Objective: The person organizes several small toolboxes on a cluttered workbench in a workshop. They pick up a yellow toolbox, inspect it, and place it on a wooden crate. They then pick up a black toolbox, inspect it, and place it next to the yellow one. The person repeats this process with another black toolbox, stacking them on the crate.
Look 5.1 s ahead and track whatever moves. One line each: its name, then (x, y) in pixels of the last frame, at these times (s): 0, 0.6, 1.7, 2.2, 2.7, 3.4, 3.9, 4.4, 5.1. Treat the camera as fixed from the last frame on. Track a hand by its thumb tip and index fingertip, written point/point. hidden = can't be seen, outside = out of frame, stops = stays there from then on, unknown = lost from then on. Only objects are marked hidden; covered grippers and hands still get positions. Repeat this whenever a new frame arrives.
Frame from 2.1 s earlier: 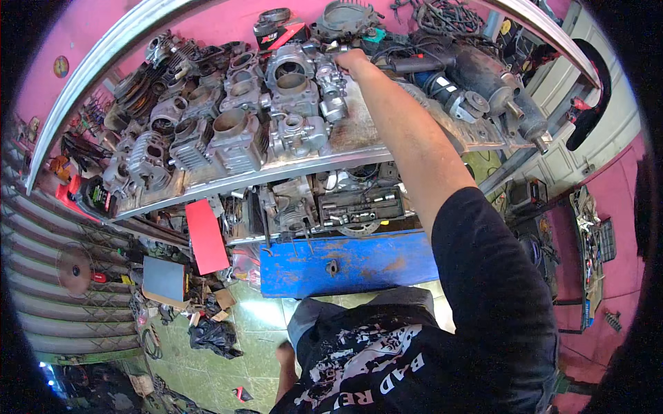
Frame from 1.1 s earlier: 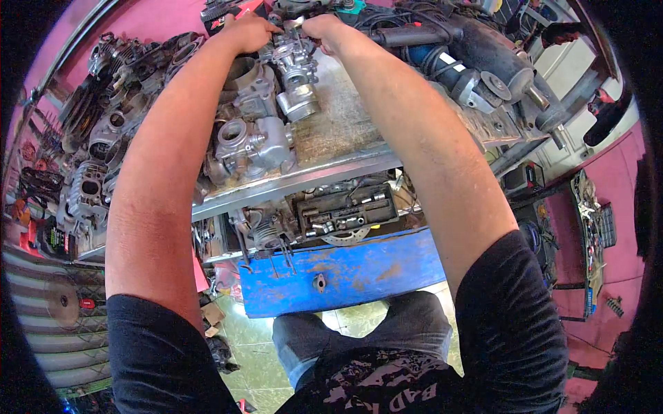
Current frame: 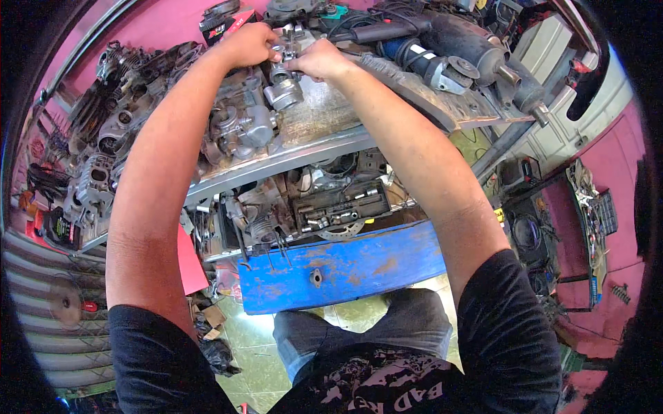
silver carburetor: (282, 75) (279, 73) (290, 64) stops
small flanged metal intake pipe: (316, 276) (316, 276) (316, 276) (316, 276) (316, 276) (322, 279) (349, 199) (359, 104) (343, 114)
black-handled wire brush: (399, 83) (399, 83) (399, 83) (399, 83) (399, 83) (399, 83) (399, 83) (422, 96) (399, 123)
left hand: (274, 58)/(279, 41) (275, 57)/(275, 45) (276, 102)/(280, 79) (282, 98)/(288, 74) (270, 163)/(259, 134) (325, 286)/(314, 278) (349, 211)/(337, 195) (353, 102)/(343, 103) (343, 114)/(331, 118)
right hand: (282, 70)/(301, 68) (280, 61)/(297, 53) (295, 111)/(288, 80) (305, 107)/(297, 76) (341, 193)/(342, 170) (325, 282)/(326, 271) (374, 226)/(371, 190) (420, 125)/(422, 109) (403, 161)/(408, 135)

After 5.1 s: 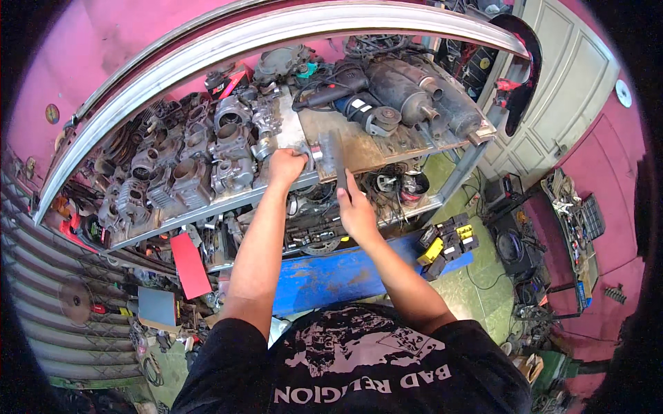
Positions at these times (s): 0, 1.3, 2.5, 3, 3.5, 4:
small flanged metal intake pipe: (308, 156) (309, 153) (332, 157) (333, 154) (339, 151) (337, 150)
black-handled wire brush: (337, 164) (341, 190) (349, 146) (358, 161) (350, 135) (356, 137)
left hand: (306, 157)/(299, 160) (307, 154)/(300, 153) (343, 166)/(328, 141) (339, 164)/(327, 142) (340, 163)/(333, 142) (339, 162)/(332, 142)
right hand: (340, 190)/(347, 171) (355, 227)/(354, 200) (347, 179)/(358, 155) (364, 195)/(370, 168) (360, 149)/(361, 133) (366, 153)/(367, 136)

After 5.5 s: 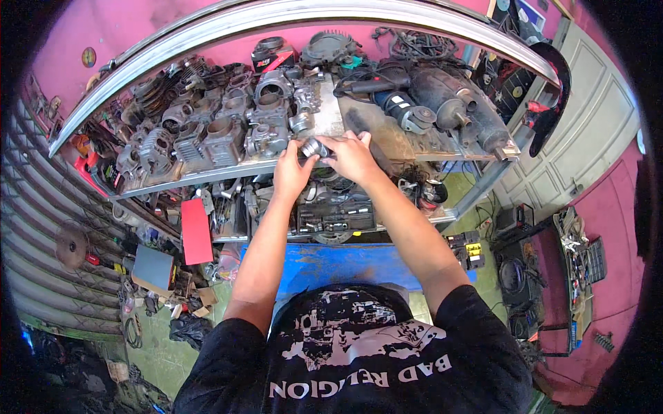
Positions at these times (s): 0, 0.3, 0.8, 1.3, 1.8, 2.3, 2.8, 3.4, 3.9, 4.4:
small flanged metal intake pipe: (315, 148) (315, 141) (314, 138) (306, 135) (312, 133) (313, 133) (308, 133) stops
black-handled wire brush: (373, 143) (373, 143) (373, 143) (373, 143) hidden hidden hidden (368, 148) (345, 246) (341, 190)
left hand: (317, 155)/(302, 142) (317, 148)/(308, 132) (312, 145)/(304, 131) (317, 149)/(311, 135) (305, 137)/(296, 124) (310, 142)/(304, 130) (307, 156)/(301, 139) (316, 265)/(315, 258) (331, 254)/(339, 254) (326, 185)/(336, 192)
right hand: (328, 160)/(323, 138) (321, 153)/(324, 136) (317, 150)/(324, 144) (325, 144)/(326, 142) (312, 120)/(308, 111) (306, 125)/(303, 112) (332, 115)/(334, 100) (377, 179)/(383, 159) (355, 278)/(356, 257) (345, 246)/(351, 216)

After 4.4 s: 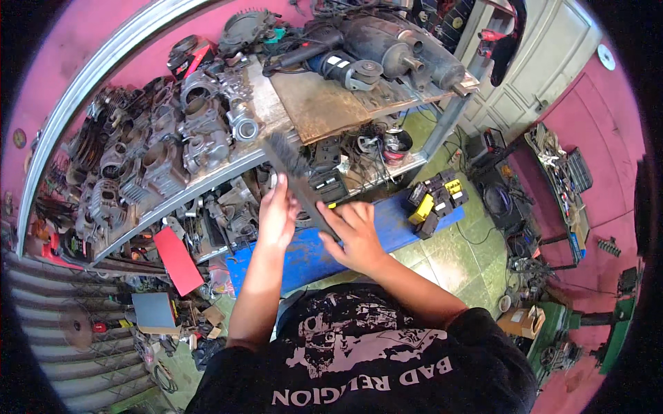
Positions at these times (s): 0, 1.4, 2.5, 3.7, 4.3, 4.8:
black-handled wire brush: (298, 184) (259, 103) (268, 104) stops
black corded power drill: (309, 48) (309, 48) (320, 40) (351, 89) (365, 134) (388, 114)
left hand: (282, 177)/(295, 180) (255, 148)/(259, 144) (309, 68)/(291, 59) (364, 167)/(347, 147) (364, 229)/(357, 202) (355, 232)/(355, 220)
right hand: (323, 235)/(319, 203) (276, 114)/(281, 99) (288, 66)/(291, 64) (353, 174)/(352, 145) (384, 210)/(375, 195) (447, 225)/(401, 197)

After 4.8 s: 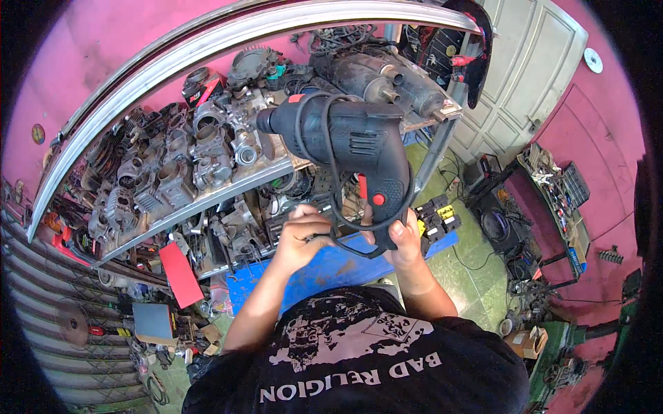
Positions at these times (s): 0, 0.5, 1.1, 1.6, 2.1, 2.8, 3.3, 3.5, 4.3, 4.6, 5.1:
black corded power drill: (350, 140) (330, 164) (306, 142) (288, 132) (296, 126) (301, 125) (301, 127) (301, 128) (300, 121) (303, 120) (306, 126)
left hand: (334, 244)/(334, 234) (328, 223)/(326, 203) (286, 111)/(299, 123) (280, 120)/(274, 131) (305, 145)/(295, 124) (319, 144)/(307, 126) (320, 148)/(308, 131) (319, 149)/(306, 130) (328, 144)/(315, 127) (331, 144)/(319, 124) (305, 146)/(284, 125)
right hand: (398, 226)/(365, 208) (381, 250)/(360, 232) (339, 182)/(344, 158) (328, 153)/(324, 137) (323, 142)/(321, 124) (353, 120)/(337, 103) (338, 125)/(341, 101) (330, 126)/(340, 105) (327, 122)/(337, 103) (329, 124)/(341, 106) (357, 139)/(354, 126)

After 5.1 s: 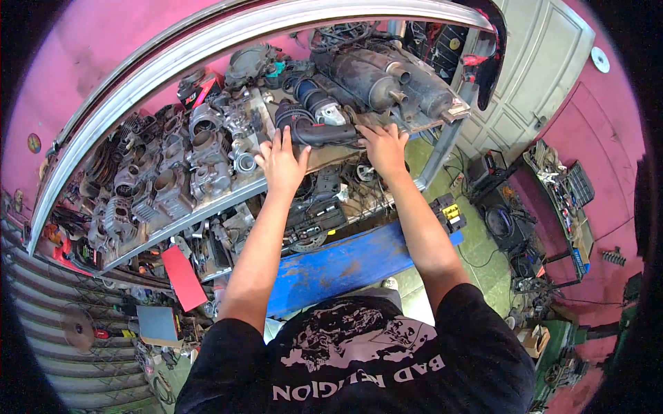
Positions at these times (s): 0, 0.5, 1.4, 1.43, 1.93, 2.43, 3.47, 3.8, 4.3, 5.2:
yellow and black battery-shaped box: (417, 238) (417, 238) (417, 238) (417, 238) (417, 238) (417, 238) (430, 224) (430, 223) (412, 233) (365, 210)
left hand: (309, 151)/(286, 128) (305, 155)/(285, 133) (250, 164)/(238, 152) (251, 166)/(239, 153) (254, 175)/(245, 161) (317, 294)/(313, 285) (416, 258)/(404, 243) (414, 258)/(403, 248) (398, 261)/(390, 250) (328, 240)/(319, 208)
right hand: (362, 142)/(360, 128) (363, 140)/(361, 125) (248, 146)/(252, 135) (248, 146)/(252, 136) (253, 144)/(252, 131) (395, 281)/(395, 274) (436, 230)/(434, 231) (425, 235)/(421, 228) (410, 246)/(410, 243) (374, 224)/(364, 188)

